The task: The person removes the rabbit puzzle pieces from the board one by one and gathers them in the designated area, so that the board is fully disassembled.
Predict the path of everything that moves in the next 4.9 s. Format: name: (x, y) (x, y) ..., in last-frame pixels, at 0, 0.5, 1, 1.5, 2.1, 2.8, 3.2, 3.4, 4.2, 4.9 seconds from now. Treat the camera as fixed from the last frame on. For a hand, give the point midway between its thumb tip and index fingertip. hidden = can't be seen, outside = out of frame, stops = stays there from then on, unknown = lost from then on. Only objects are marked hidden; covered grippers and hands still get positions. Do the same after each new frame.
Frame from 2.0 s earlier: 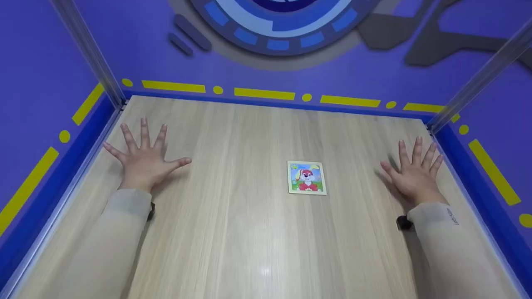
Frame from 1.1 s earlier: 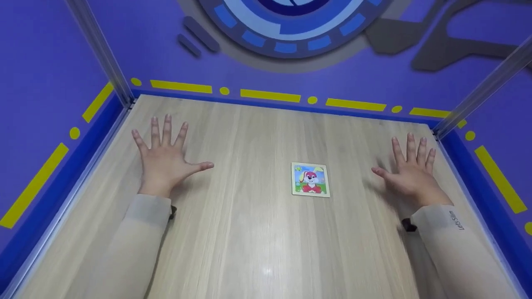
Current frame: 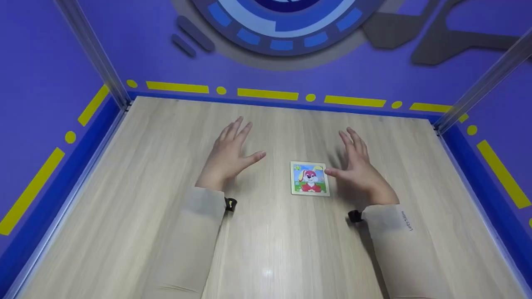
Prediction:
left hand: (262, 142) (288, 155) (302, 171) stops
right hand: (335, 154) (320, 168) (314, 179) (314, 181) (313, 181) (310, 185) stops

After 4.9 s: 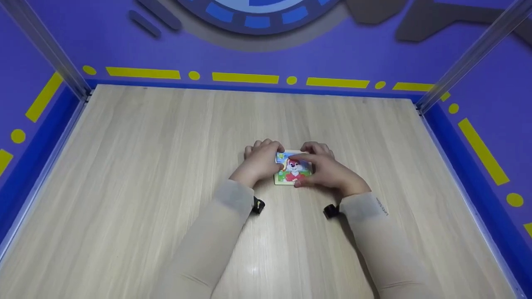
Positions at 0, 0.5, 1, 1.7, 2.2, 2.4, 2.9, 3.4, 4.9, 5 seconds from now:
blue and green corner puzzle piece: (281, 157) (282, 155) (282, 153) (248, 144) (216, 143) (211, 144) (208, 146) stops
left hand: (287, 162) (287, 161) (286, 155) (250, 145) (217, 143) (212, 144) (209, 147) (208, 145) (290, 160) (291, 162)

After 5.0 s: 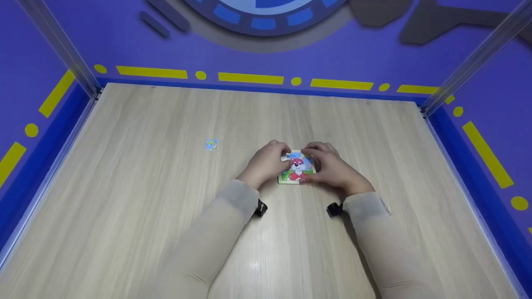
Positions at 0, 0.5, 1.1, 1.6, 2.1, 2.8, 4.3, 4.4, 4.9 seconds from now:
blue and red puzzle piece: (296, 157) (296, 157) (296, 156) (296, 156) (296, 156) (295, 151) (238, 144) stops
left hand: (294, 161) (295, 163) (294, 162) (296, 162) (296, 161) (292, 151) (235, 146) stops

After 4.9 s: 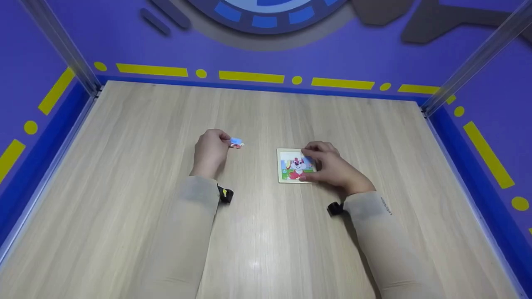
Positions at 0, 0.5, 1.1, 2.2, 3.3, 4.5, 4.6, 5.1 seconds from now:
yellow and blue corner puzzle piece: (305, 157) (305, 157) (305, 157) (306, 156) (306, 156) (263, 144) stops
left hand: (233, 144) (245, 141) (297, 150) (304, 162) (302, 161) (263, 149) stops

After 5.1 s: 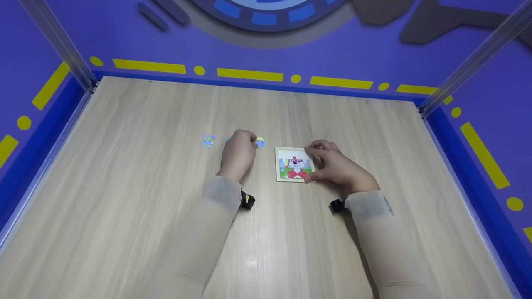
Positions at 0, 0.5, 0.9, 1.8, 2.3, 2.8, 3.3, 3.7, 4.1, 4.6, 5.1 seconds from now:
puzzle piece with yellow rabbit ear: (285, 163) (285, 163) (285, 163) (285, 163) (286, 163) (286, 162) (287, 157) (265, 145) (231, 151) (210, 157) (207, 159)
left hand: (260, 145) (282, 156) (285, 169) (285, 169) (286, 170) (287, 167) (287, 161) (265, 148) (231, 154) (211, 162) (208, 162)

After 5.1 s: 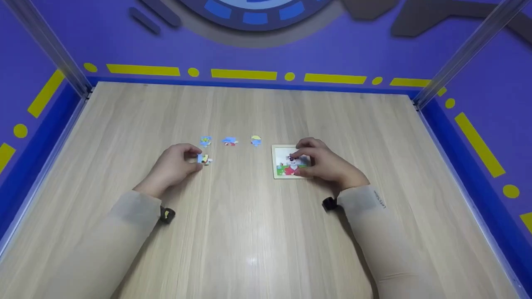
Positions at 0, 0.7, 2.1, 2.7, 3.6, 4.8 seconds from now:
left hand: (205, 162) (214, 160) (289, 158) (293, 164) stops
right hand: (296, 169) (296, 169) (298, 164) (298, 164) (302, 157) (302, 157)

